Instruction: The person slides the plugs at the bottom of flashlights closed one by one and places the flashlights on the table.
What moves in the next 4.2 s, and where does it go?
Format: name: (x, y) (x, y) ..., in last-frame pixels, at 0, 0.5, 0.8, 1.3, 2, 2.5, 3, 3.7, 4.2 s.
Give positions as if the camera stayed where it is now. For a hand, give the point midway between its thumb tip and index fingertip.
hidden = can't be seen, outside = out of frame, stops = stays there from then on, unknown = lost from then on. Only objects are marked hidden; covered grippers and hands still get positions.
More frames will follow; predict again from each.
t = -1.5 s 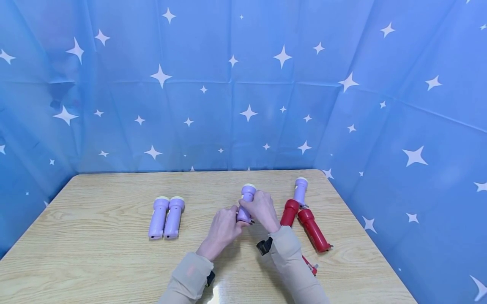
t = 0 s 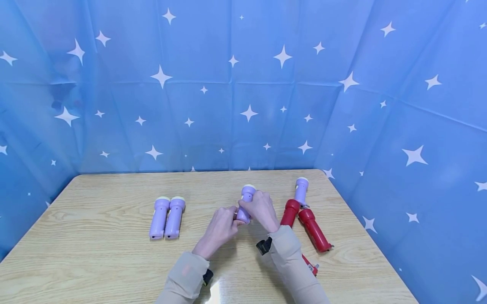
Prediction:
purple flashlight: (247, 204) (246, 205) (246, 207) (245, 210) (241, 213) (218, 214) (197, 216) (190, 218) (190, 218)
left hand: (246, 220) (247, 221) (246, 223) (236, 216) (181, 207) stops
right hand: (250, 204) (251, 205) (250, 206) (249, 208) (245, 212) (221, 213) (201, 216) (193, 219) (195, 217)

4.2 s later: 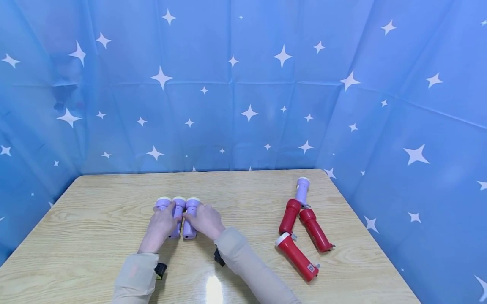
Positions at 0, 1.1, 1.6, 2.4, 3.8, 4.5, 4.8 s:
red flashlight with white rim: (297, 258) (297, 258) (297, 258) (292, 256) (282, 248) (269, 237) (265, 232)
right hand: (196, 217) (236, 219) (280, 228) (296, 256) (287, 246) (276, 235) (271, 231)

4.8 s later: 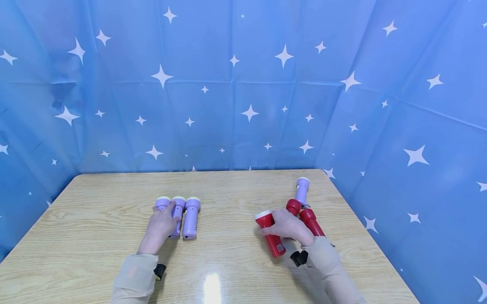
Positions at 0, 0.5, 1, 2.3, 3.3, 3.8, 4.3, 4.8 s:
red flashlight with white rim: (271, 234) (264, 229) (261, 225) (253, 213) (249, 210) stops
left hand: (181, 209) (181, 209) (181, 209) (202, 211) (253, 224) stops
right hand: (272, 231) (266, 225) (263, 222) (257, 209) (254, 205) (252, 205) stops

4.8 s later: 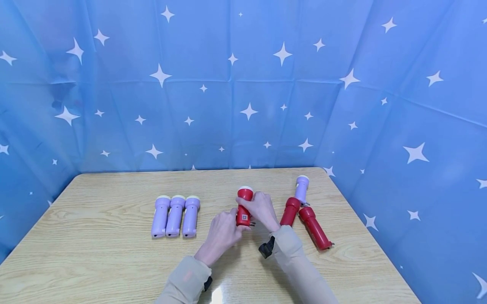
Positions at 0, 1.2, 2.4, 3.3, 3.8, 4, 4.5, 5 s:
red flashlight with white rim: (244, 207) (245, 208) (243, 208) (243, 210) (243, 211) (238, 211) (216, 212) (207, 215)
left hand: (250, 222) (247, 224) (244, 226) (234, 214) (199, 204) (195, 206) stops
right hand: (248, 203) (248, 204) (247, 205) (246, 206) (246, 207) (241, 207) (220, 208) (209, 211)

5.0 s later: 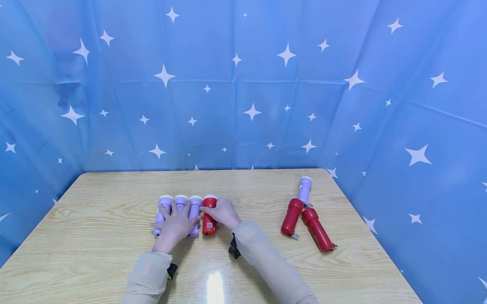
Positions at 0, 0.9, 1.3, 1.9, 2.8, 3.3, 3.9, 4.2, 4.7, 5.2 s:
right hand: (212, 211) (211, 214) (212, 215) (220, 217) (279, 207) (299, 215) (297, 215) stops

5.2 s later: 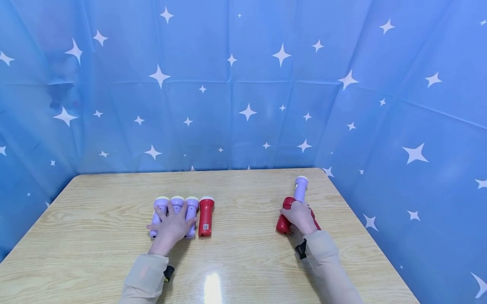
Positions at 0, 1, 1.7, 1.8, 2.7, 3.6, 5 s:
all-red flashlight: (286, 215) (277, 211) (270, 207) (270, 206) (261, 205) (257, 204) (255, 205)
right hand: (291, 214) (285, 209) (278, 206) (276, 205) (267, 204) (264, 204) (262, 204)

